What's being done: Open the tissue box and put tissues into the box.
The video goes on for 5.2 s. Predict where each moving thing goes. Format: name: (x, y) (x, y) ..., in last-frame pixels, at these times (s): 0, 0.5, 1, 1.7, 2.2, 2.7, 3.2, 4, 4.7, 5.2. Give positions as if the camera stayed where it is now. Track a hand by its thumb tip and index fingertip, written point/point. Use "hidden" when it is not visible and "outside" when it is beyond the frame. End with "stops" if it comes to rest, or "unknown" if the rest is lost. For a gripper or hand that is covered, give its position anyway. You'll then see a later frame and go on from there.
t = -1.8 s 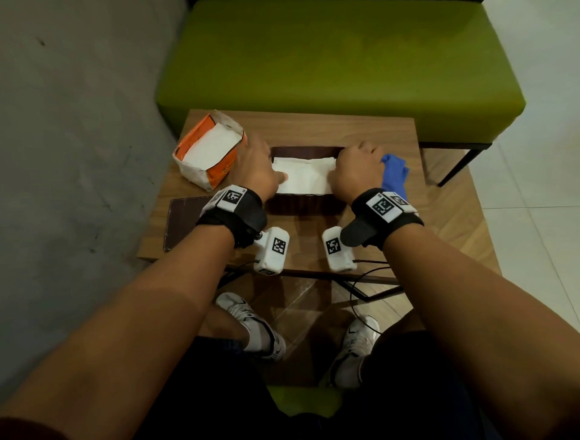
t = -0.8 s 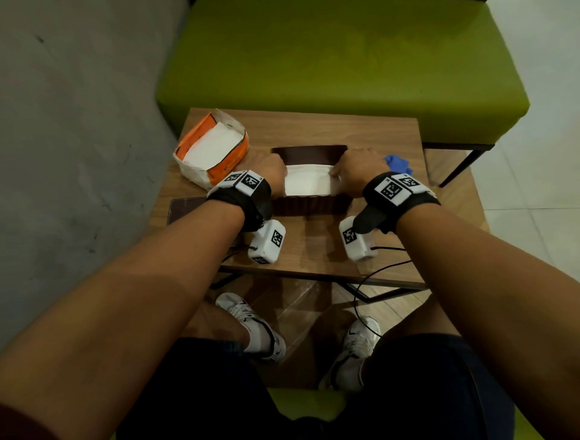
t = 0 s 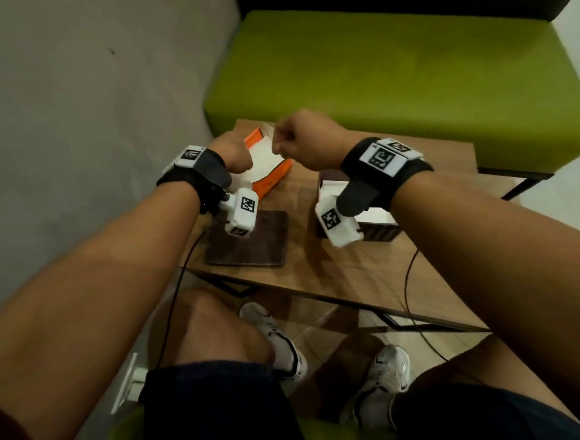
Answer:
stack of white tissues: (260, 161) (260, 162) (259, 159) (258, 145) (238, 121) (310, 169) (360, 170) (357, 184) (367, 203) (377, 176)
left hand: (248, 162)/(242, 156) (259, 167)/(244, 158) (261, 172)/(244, 159) (257, 158)/(252, 150) (232, 125)/(236, 121) (311, 169)/(314, 153) (339, 145)/(343, 158) (340, 170)/(344, 173) (356, 175)/(358, 179) (351, 180)/(349, 183)
right hand: (280, 145)/(279, 152) (273, 173)/(269, 147) (269, 165)/(261, 141) (281, 141)/(272, 122) (289, 118)/(282, 115) (312, 134)/(312, 152) (382, 152)/(371, 150) (369, 203)/(378, 186) (387, 165)/(367, 181) (392, 174)/(389, 164)

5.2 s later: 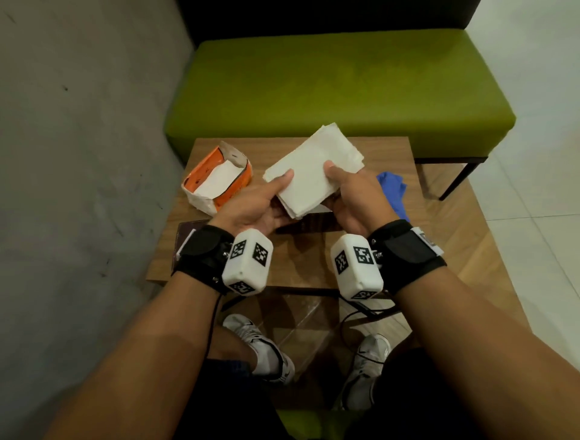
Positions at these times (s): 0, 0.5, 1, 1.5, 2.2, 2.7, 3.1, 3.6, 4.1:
stack of white tissues: (314, 171) (304, 191) (308, 187) (310, 179) (308, 188) (308, 191) (309, 195) (305, 202) (305, 202)
left hand: (292, 176)/(295, 181) (288, 169)/(292, 176) (294, 165)/(293, 171) (286, 170)/(289, 175) (293, 188)/(275, 189) (292, 204)/(288, 181) (290, 206)/(284, 182) (257, 168)/(257, 168) (225, 180)/(218, 158)
right hand: (326, 167)/(326, 160) (325, 162)/(318, 172) (328, 174)/(330, 167) (333, 168)/(333, 160) (333, 176)/(338, 167) (328, 200)/(326, 175) (330, 195)/(331, 181) (305, 154)/(303, 159) (228, 177)/(221, 157)

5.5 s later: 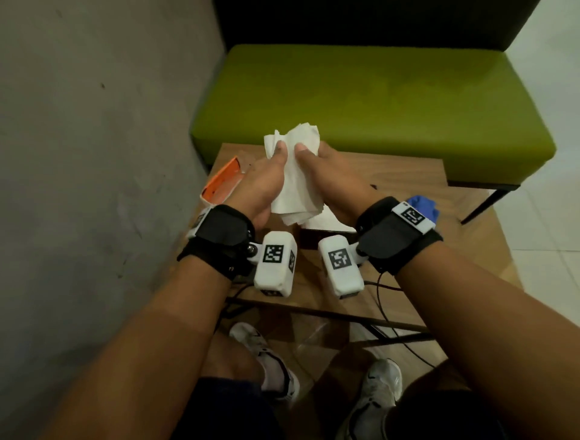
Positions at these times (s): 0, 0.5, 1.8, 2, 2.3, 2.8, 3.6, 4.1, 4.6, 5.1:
stack of white tissues: (295, 174) (354, 177) (341, 220) (336, 232) (343, 207) (349, 207) (337, 197) (350, 218) (344, 195) (344, 203)
left hand: (282, 144)/(299, 158) (331, 170)/(334, 192) (335, 179)/(325, 184) (353, 198)/(352, 211) (329, 174)/(336, 180) (331, 177)/(340, 180) (319, 181)/(321, 176) (337, 187)/(342, 195) (317, 162)/(317, 174) (319, 189)/(309, 197)
right hand: (298, 144)/(291, 150) (375, 170)/(368, 161) (372, 182)/(358, 197) (353, 185)/(347, 200) (370, 178)/(351, 180) (376, 175)/(357, 178) (355, 187)/(353, 194) (353, 201)/(352, 206) (379, 172)/(362, 181) (382, 194)/(379, 187)

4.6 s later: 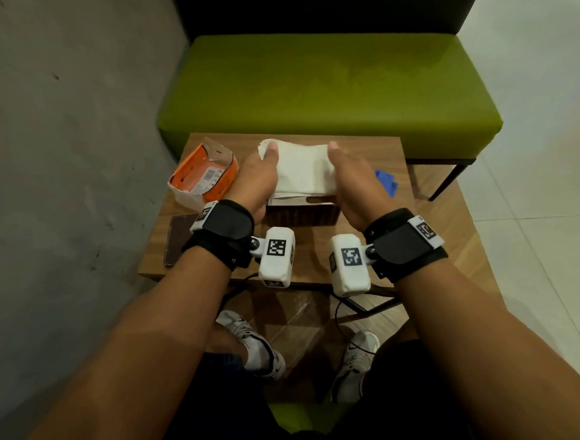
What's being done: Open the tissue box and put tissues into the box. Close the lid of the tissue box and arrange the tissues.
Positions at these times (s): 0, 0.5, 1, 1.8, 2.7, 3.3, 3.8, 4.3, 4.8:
stack of white tissues: (300, 169) (303, 178) (300, 185) (303, 190) (301, 183) (302, 182) (302, 182) hidden hidden
flat dark brown lid: (186, 239) (186, 239) (186, 239) (186, 239) (186, 239) (192, 247) (201, 244) (301, 177) (305, 171)
left hand: (273, 139)/(277, 153) (281, 168)/(272, 175) (284, 185)/(276, 179) (286, 203)/(280, 180) (288, 188)/(278, 169) (179, 221)/(174, 218) (184, 242)/(177, 239) (270, 176)/(265, 166) (269, 177)/(264, 167)
right hand: (329, 145)/(317, 155) (337, 168)/(334, 161) (335, 178)/(333, 175) (328, 183)/(339, 181) (319, 192)/(321, 170) (234, 227)/(242, 223) (246, 229)/(253, 223) (338, 175)/(343, 168) (336, 172)/(341, 165)

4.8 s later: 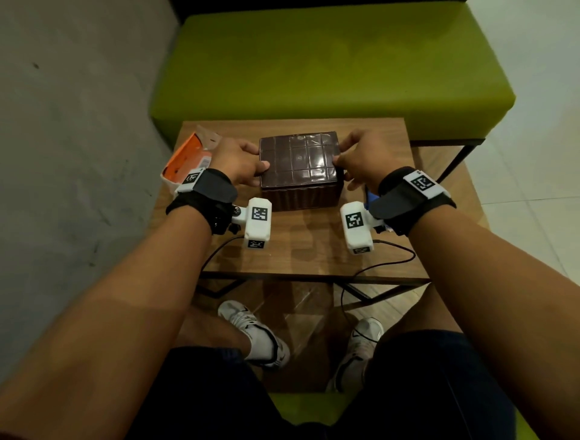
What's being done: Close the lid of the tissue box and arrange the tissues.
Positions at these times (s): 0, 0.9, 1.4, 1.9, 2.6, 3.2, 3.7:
stack of white tissues: hidden hidden (292, 145) (296, 156) (296, 150) (299, 150) (300, 145)
brown woven tissue box: (303, 181) (297, 146) (291, 165) (297, 167) (303, 162) stops
left hand: (265, 166)/(259, 155) (267, 119)/(249, 137) (277, 195)/(256, 165) (291, 195)/(257, 138) (287, 193)/(280, 132) stops
right hand: (335, 158)/(341, 151) (341, 159)/(336, 153) (322, 187)/(329, 174) (332, 193)/(333, 174) (305, 148)/(294, 147) (310, 145)/(307, 140) (310, 127)/(309, 129)

